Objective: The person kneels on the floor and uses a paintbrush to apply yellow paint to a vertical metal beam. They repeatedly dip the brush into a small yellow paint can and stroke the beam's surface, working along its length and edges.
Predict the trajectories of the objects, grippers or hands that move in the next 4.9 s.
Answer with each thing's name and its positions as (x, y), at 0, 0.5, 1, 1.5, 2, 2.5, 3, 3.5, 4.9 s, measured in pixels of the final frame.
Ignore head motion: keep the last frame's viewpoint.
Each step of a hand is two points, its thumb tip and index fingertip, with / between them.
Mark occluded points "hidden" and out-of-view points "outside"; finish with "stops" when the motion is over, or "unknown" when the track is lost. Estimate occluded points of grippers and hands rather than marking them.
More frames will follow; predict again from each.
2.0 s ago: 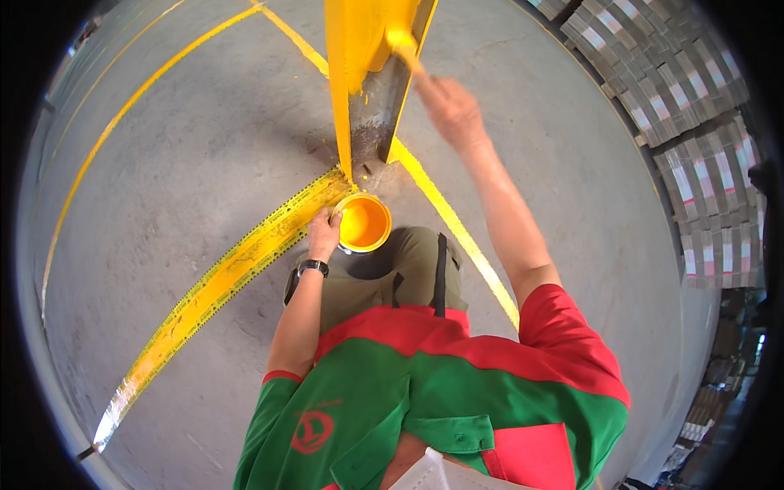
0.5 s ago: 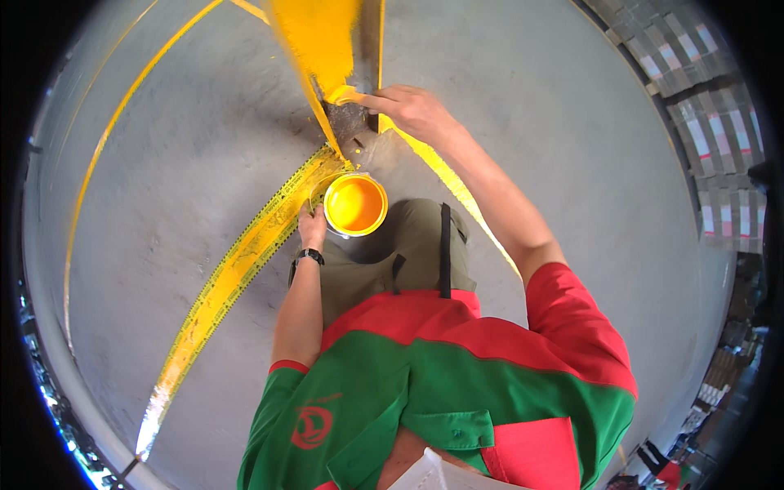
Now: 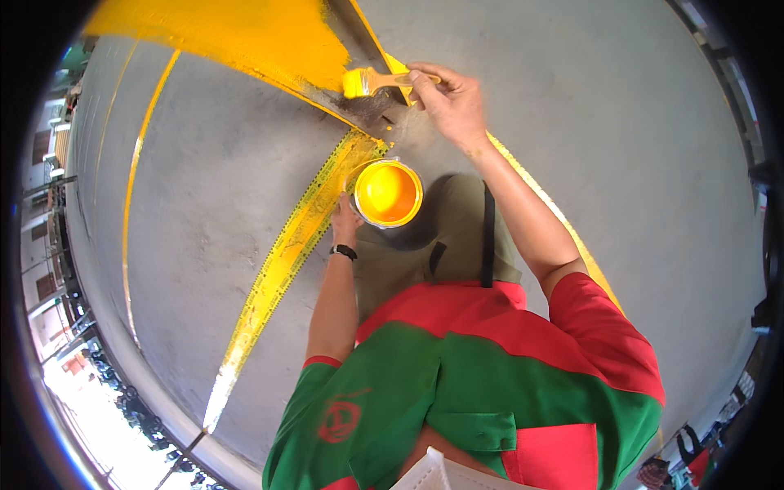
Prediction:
wooden-handled paintbrush: (381, 81) (324, 37) (376, 102) (297, 36) (322, 76) (316, 78) (348, 97) (300, 61) (294, 53)
left hand: (343, 192)/(350, 198) (345, 195)/(355, 204) (336, 229)/(335, 226) (352, 230)/(345, 224) (355, 228)/(346, 222) (354, 229)/(347, 223) (355, 228)/(348, 222) (356, 229)/(348, 224) (313, 318)/(306, 316)
right hand: (411, 76)/(406, 69) (370, 21)/(358, 29) (387, 93)/(384, 96) (366, 38)/(347, 45) (334, 78)/(330, 67) (361, 96)/(355, 80) (382, 123)/(361, 108) (359, 103)/(342, 82) (348, 63)/(341, 51)

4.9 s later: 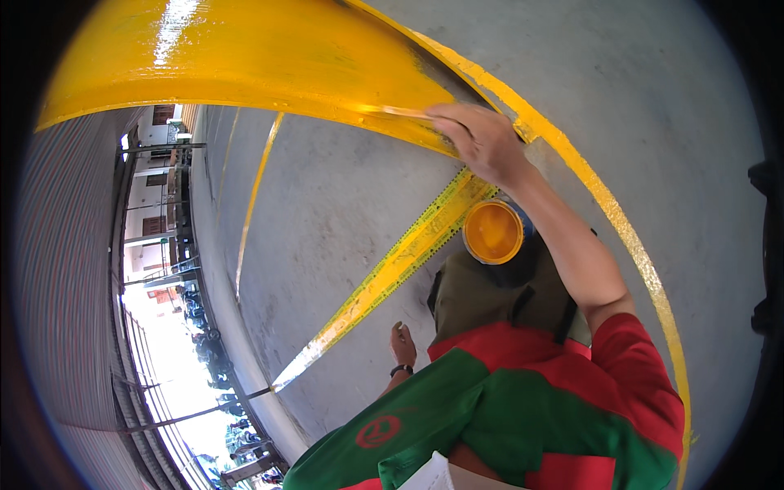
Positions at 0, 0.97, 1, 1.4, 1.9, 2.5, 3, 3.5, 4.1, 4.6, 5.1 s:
wooden-handled paintbrush: (392, 110) (492, 159) (491, 155) (445, 120) (433, 133) (464, 151) (451, 135) (457, 123) (485, 165) (488, 162) (501, 147)
left hand: (405, 325)/(400, 321) (413, 321)/(410, 318) (413, 320)/(411, 317) (417, 314)/(415, 309) (415, 317)/(412, 313) (419, 322)/(417, 319) (418, 323)/(416, 319) (413, 326)/(413, 323) (418, 328)/(417, 325) (420, 322)/(420, 319) (417, 331)/(416, 329)
right hand: (440, 121)/(435, 109) (499, 160)/(498, 152) (499, 160)/(498, 152) (492, 130)/(485, 126) (486, 149)/(479, 137) (499, 167)/(489, 158) (494, 141)/(484, 134) (492, 136)/(486, 127) (498, 158)/(501, 155) (505, 147)/(505, 156) (517, 150)/(518, 153)

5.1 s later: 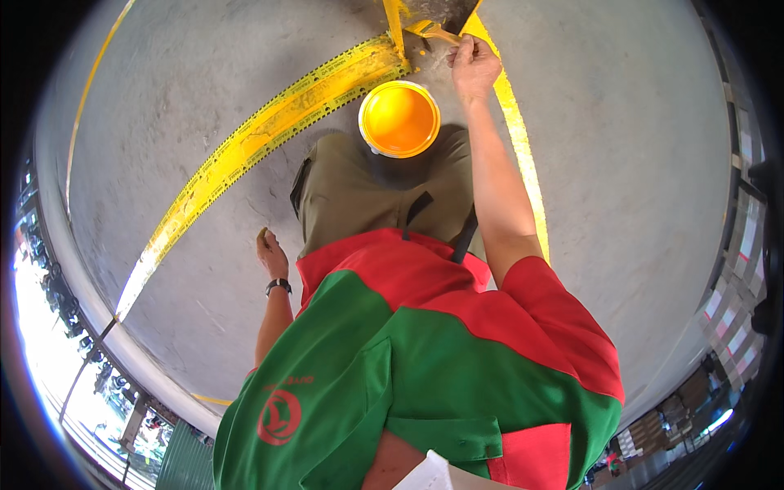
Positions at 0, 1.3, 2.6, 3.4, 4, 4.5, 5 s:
wooden-handled paintbrush: (437, 33) (434, 38) (440, 19) (399, 104) (427, 127) (425, 114) (428, 97)
right hand: (457, 43)/(452, 46) (457, 49)/(453, 49) (474, 36)/(472, 28) (403, 104)/(405, 99) (450, 146)/(442, 131) (465, 114)/(453, 122) (468, 103)/(453, 115)

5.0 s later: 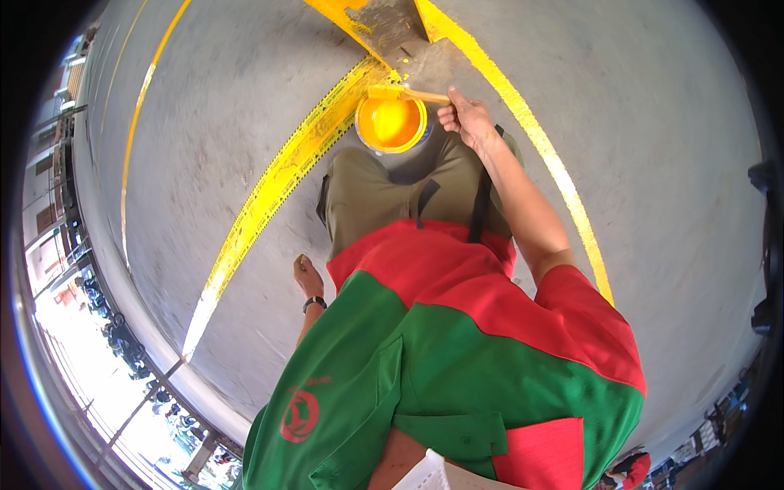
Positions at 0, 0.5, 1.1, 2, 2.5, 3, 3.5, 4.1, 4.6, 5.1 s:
wooden-handled paintbrush: (413, 94) (376, 22) (386, 35) (384, 31) (383, 20) (377, 19) (385, 39) (406, 52) (398, 57) (394, 58)
right hand: (449, 88)/(442, 105) (394, 18)/(395, 13) (403, 30)/(404, 26) (408, 33)/(408, 30) (412, 27)/(412, 23) (404, 28)/(404, 21) (404, 49)/(405, 40) (413, 53)/(415, 51) (404, 50)/(406, 48) (401, 52)/(403, 50)

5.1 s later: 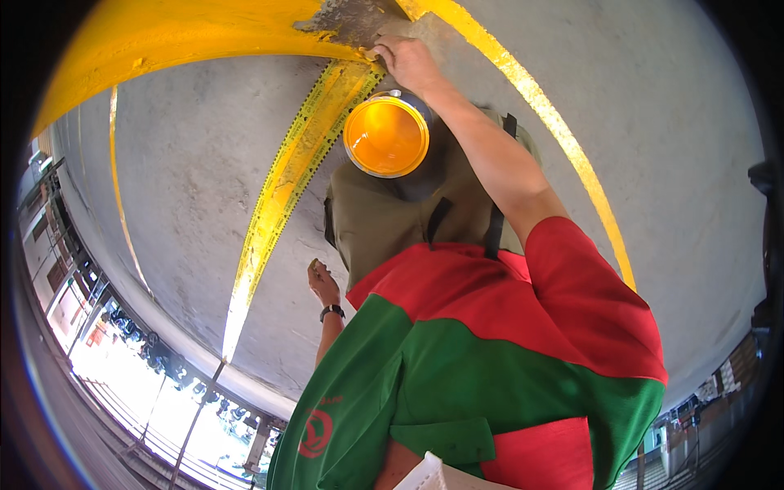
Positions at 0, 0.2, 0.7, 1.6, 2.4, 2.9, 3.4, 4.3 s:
wooden-handled paintbrush: (372, 54) (387, 38) (381, 43) (343, 18) (374, 54) (384, 49) (286, 33) hidden
left hand: (317, 262)/(317, 259) (320, 263)/(319, 259) (319, 264)/(320, 261) (317, 259)/(317, 255) (313, 262)/(313, 257) (318, 268)/(317, 263) (322, 259)/(322, 253) (333, 262)/(332, 257)
right hand: (379, 46)/(381, 42) (399, 34)/(400, 32) (387, 40)/(389, 37) (385, 10)/(381, 4) (388, 44)/(386, 44) (393, 40)/(397, 39) (303, 10)/outside (388, 115)/(390, 110)

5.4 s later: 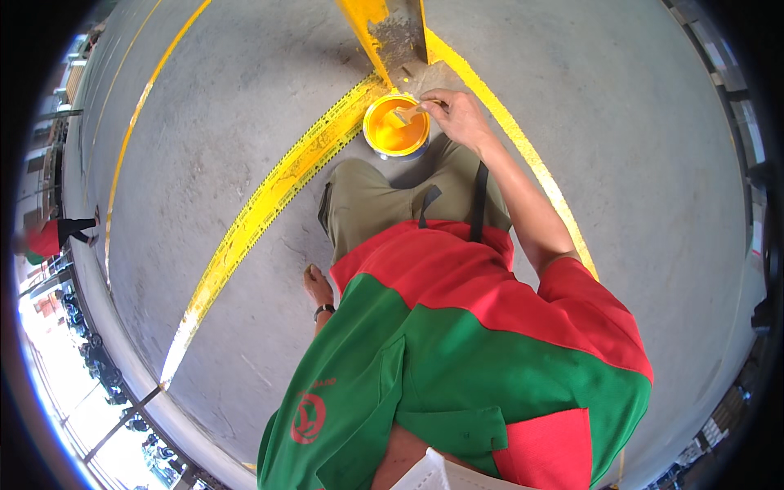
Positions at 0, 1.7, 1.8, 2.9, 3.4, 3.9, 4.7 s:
wooden-handled paintbrush: (410, 113) (414, 8) (417, 14) (402, 26) (406, 74) (405, 49) (401, 59)
left hand: (313, 265)/(314, 265) (310, 266)/(310, 266) (311, 267)/(311, 267) (300, 262)/(301, 264) stops
right hand: (425, 104)/(423, 97) (430, 22)/(433, 16) (434, 27)/(437, 20) (423, 38)/(418, 41) (418, 78)/(421, 82) (426, 59)/(422, 62) (409, 50)/(412, 55)

